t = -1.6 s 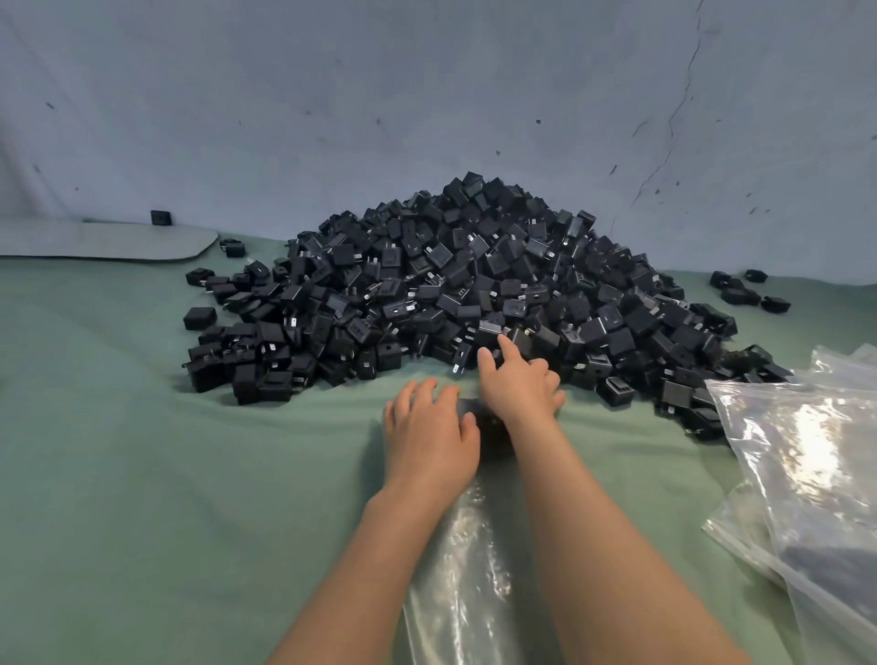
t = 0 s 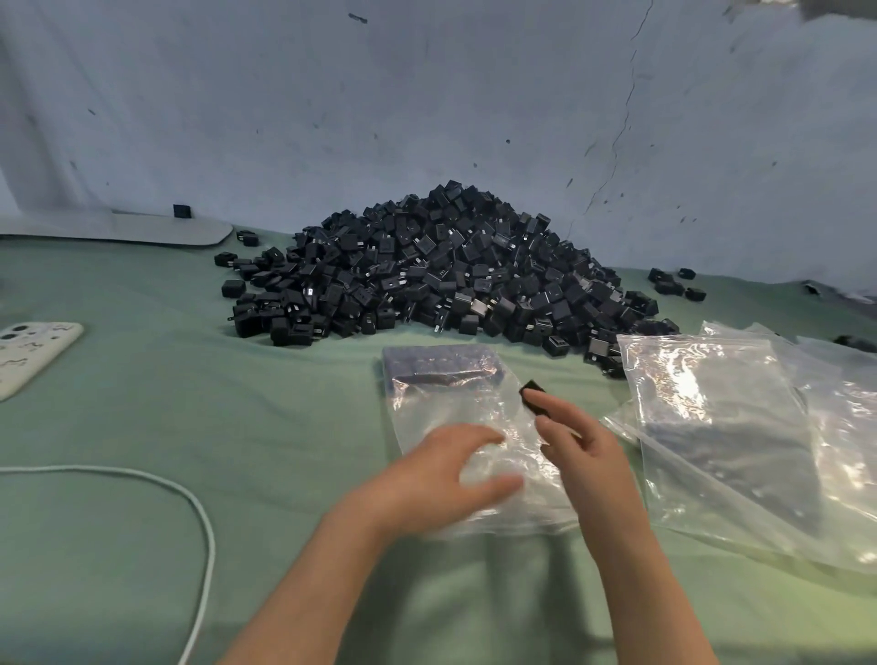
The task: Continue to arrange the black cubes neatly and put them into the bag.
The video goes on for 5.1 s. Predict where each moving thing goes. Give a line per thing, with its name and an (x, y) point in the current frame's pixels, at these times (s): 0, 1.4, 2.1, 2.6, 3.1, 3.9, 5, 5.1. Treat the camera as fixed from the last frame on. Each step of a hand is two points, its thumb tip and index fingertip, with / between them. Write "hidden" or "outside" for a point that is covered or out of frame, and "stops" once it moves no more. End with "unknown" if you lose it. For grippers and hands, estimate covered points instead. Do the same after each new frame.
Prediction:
clear zip bag with black cubes: (473, 432) (494, 453) (487, 456) (485, 455) (486, 454) (485, 450) (447, 447) (447, 441)
left hand: (522, 474)/(508, 434) (428, 355)/(420, 339) (413, 384)/(391, 360) (411, 386)/(390, 360) (413, 386)/(389, 358) (415, 387)/(390, 359) (437, 352)/(426, 328) (440, 356)/(427, 337)
right hand: (530, 419)/(518, 389) (434, 432)/(422, 412) (417, 426)/(397, 421) (413, 428)/(399, 412) (414, 427)/(395, 406) (412, 445)/(393, 425) (460, 333)/(455, 317) (461, 332)/(458, 318)

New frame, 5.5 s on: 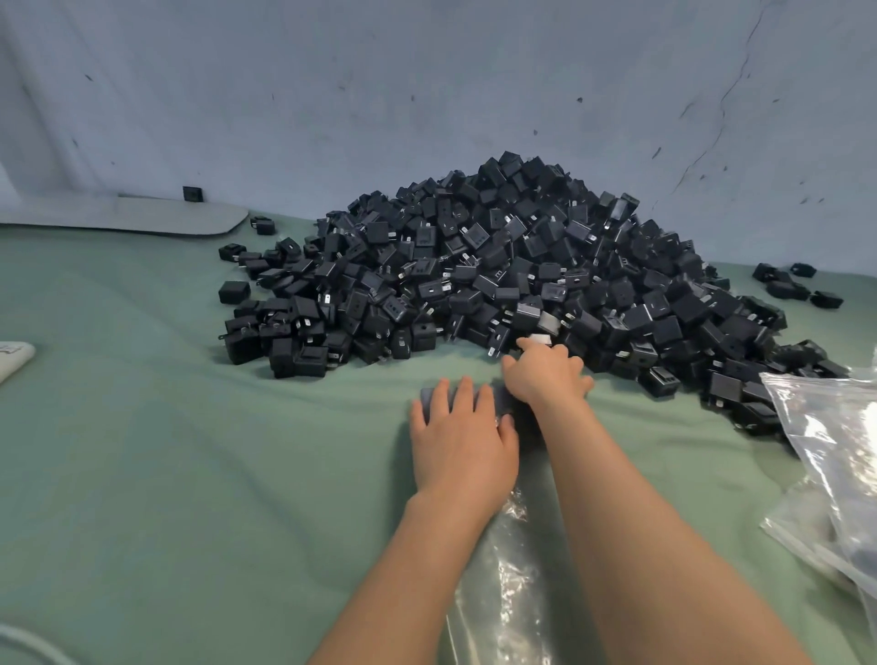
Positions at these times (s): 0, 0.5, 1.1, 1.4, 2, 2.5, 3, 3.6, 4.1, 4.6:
clear zip bag with black cubes: (510, 542) (537, 571) (537, 571) (520, 543) (536, 532) (556, 549) (545, 544) (547, 551) stops
black cube charger: (539, 343) (498, 360) (567, 526) (660, 608) outside (539, 540) (496, 469) stops
left hand: (501, 408)/(485, 373) (476, 336)/(490, 349) (524, 463)/(534, 510) outside/(587, 612) (599, 596)/(605, 537) (620, 573)/(561, 485) (429, 437)/(420, 405) (449, 443)/(421, 404) (446, 447)/(413, 429) (445, 445)/(407, 403)
right hand: (511, 359)/(522, 339) (494, 368)/(467, 336) (554, 597)/(520, 537) outside/(638, 576) outside (489, 585)/(484, 515) (495, 486)/(506, 458) (464, 463)/(486, 471) (463, 472)/(471, 479) (462, 473)/(481, 490)

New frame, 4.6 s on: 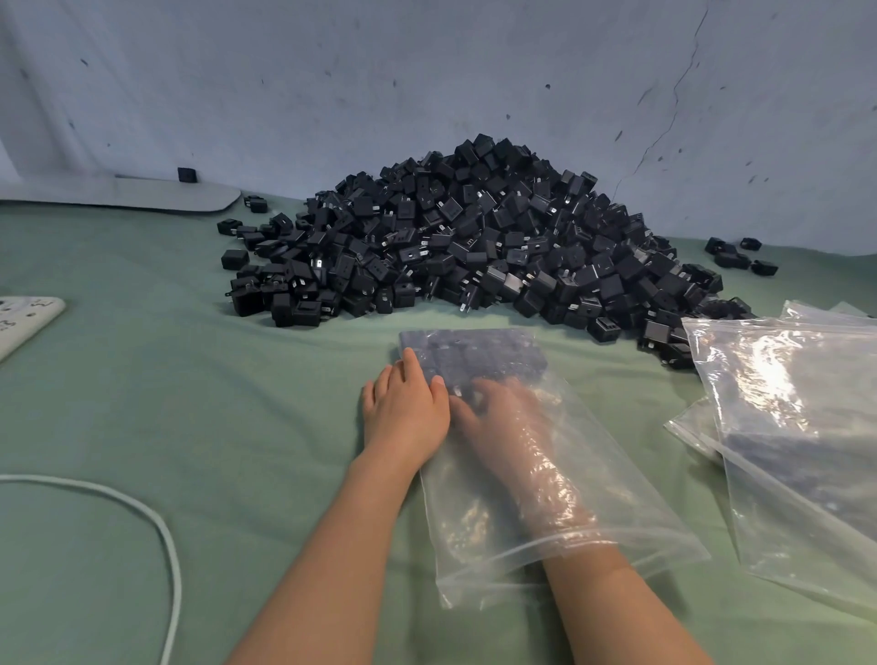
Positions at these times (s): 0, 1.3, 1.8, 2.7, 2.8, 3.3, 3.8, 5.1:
clear zip bag with black cubes: (518, 466) (518, 465) (513, 459) (467, 446) (467, 446) (467, 446) (467, 446) (509, 443)
black cube charger: hidden hidden hidden hidden hidden (466, 295) (525, 399) hidden
left hand: (431, 373)/(400, 343) (437, 374)/(407, 342) (438, 374)/(406, 343) (440, 291)/(442, 278) (439, 287)/(441, 275) (446, 265)/(459, 294) (495, 363)/(492, 367) (595, 487)/(557, 448)
right hand: (445, 396)/(461, 409) (449, 387)/(457, 388) (516, 565)/(497, 572) (450, 322)/(451, 298) (453, 319)/(457, 298) (464, 293)/(443, 309) (516, 432)/(500, 385) (494, 444)/(488, 422)

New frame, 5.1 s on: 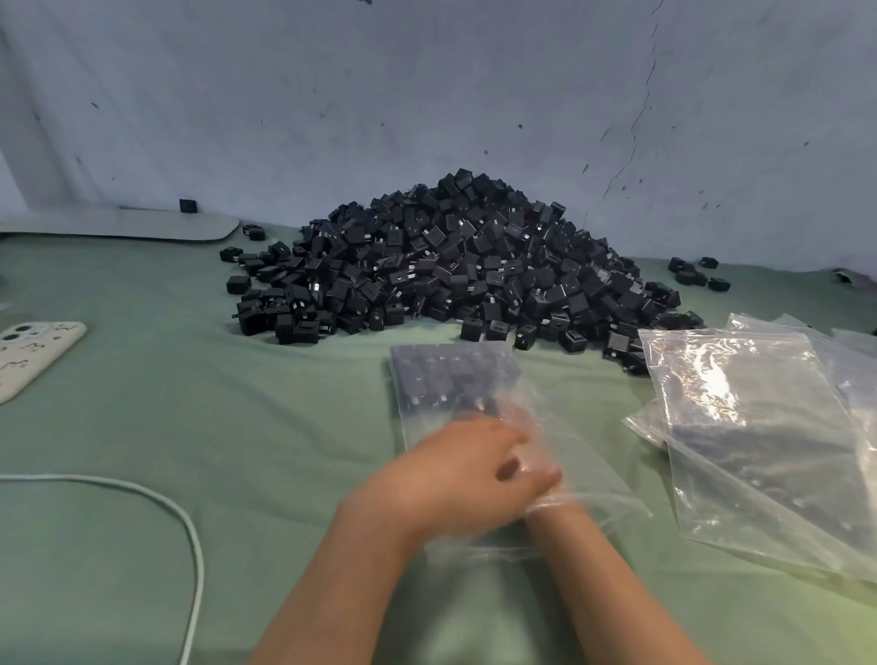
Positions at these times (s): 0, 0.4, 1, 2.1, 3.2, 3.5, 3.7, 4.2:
clear zip bag with black cubes: (491, 446) (497, 456) (496, 466) (494, 465) stops
left hand: (550, 464)/(524, 439) (433, 369)/(410, 349) (431, 370)/(402, 348) (417, 375)/(397, 343) (408, 381)/(395, 347) stops
right hand: (475, 442)/(470, 424) (479, 401)/(486, 392) (461, 391)/(467, 398) (451, 394)/(475, 396) (459, 396)/(467, 405) (458, 392)/(470, 403) (458, 390)/(471, 403) (454, 394)/(474, 397)

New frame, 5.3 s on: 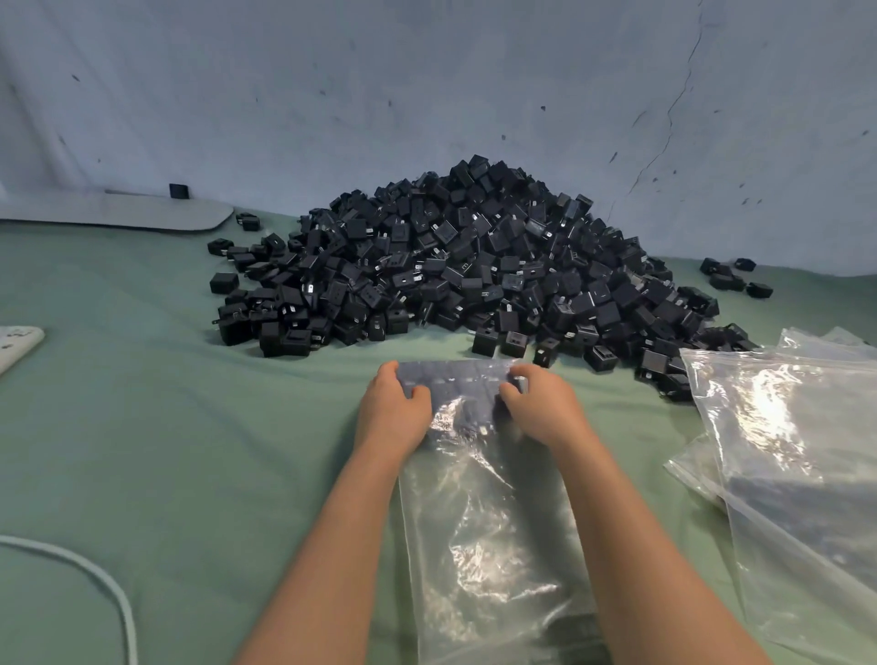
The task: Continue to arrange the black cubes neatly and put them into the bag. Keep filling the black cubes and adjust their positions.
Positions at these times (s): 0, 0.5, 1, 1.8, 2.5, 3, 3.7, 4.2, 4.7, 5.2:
clear zip bag with black cubes: (491, 507) (481, 493) (481, 493) (493, 490) (509, 483) (513, 510) (513, 514) (512, 516) (507, 520) (498, 495)
black cube charger: (514, 344) (499, 333) (472, 346) (604, 559) (554, 478) (534, 446) hidden hidden hidden hidden
left hand: (416, 385)/(401, 362) (399, 319)/(394, 303) (458, 331)/(460, 321) (547, 587)/(545, 577) (608, 567)/(587, 567) (501, 421)/(495, 407) (509, 436)/(510, 426) (528, 441)/(519, 428) (527, 451)/(519, 445) (471, 390)/(483, 368)
right hand: (506, 383)/(508, 367) (481, 349)/(475, 343) (500, 350)/(460, 333) (621, 597)/(574, 586) (496, 519)/(498, 487) (501, 463)/(486, 437) (537, 460)/(499, 430) (507, 462)/(518, 429) (565, 574)/(518, 574) (519, 346)/(532, 341)

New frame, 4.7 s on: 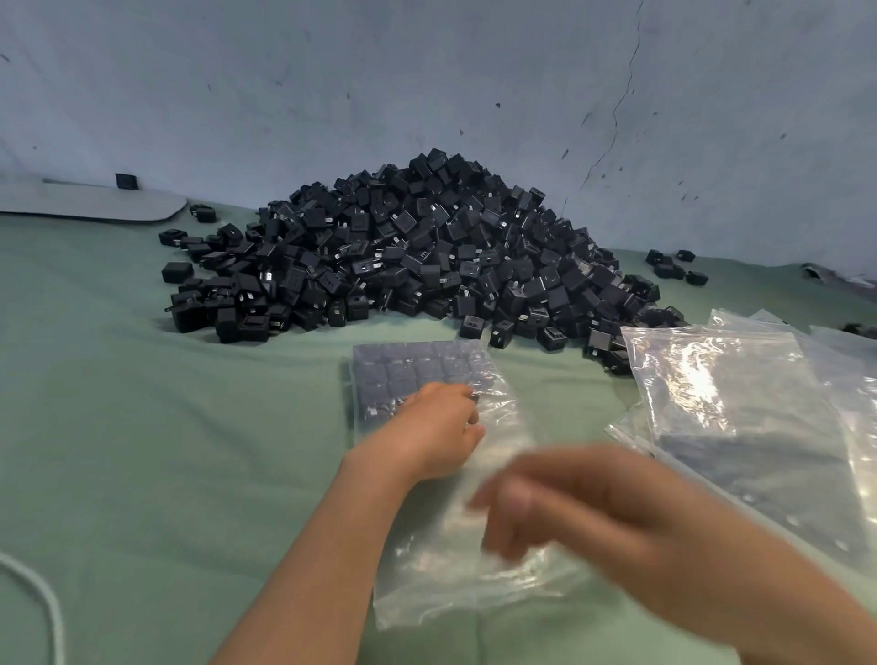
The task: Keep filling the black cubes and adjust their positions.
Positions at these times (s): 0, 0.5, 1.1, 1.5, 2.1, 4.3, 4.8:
clear zip bag with black cubes: (459, 480) (448, 453) (461, 485) (461, 485) (456, 468) (466, 476) (452, 477)
black cube charger: (502, 333) (496, 331) (475, 350) (481, 476) (524, 553) hidden hidden
left hand: (479, 420)/(474, 417) (426, 365)/(439, 345) (439, 328)/(458, 357) (474, 438)/(478, 445) (493, 480)/(503, 482) (450, 354)/(443, 349) (411, 404)/(367, 363)
right hand: (490, 489)/(456, 504) (475, 328)/(488, 323) (483, 355)/(495, 346) (490, 504)/(482, 506) (522, 561)/(483, 557) (476, 478)/(464, 457) (483, 376)/(485, 359)

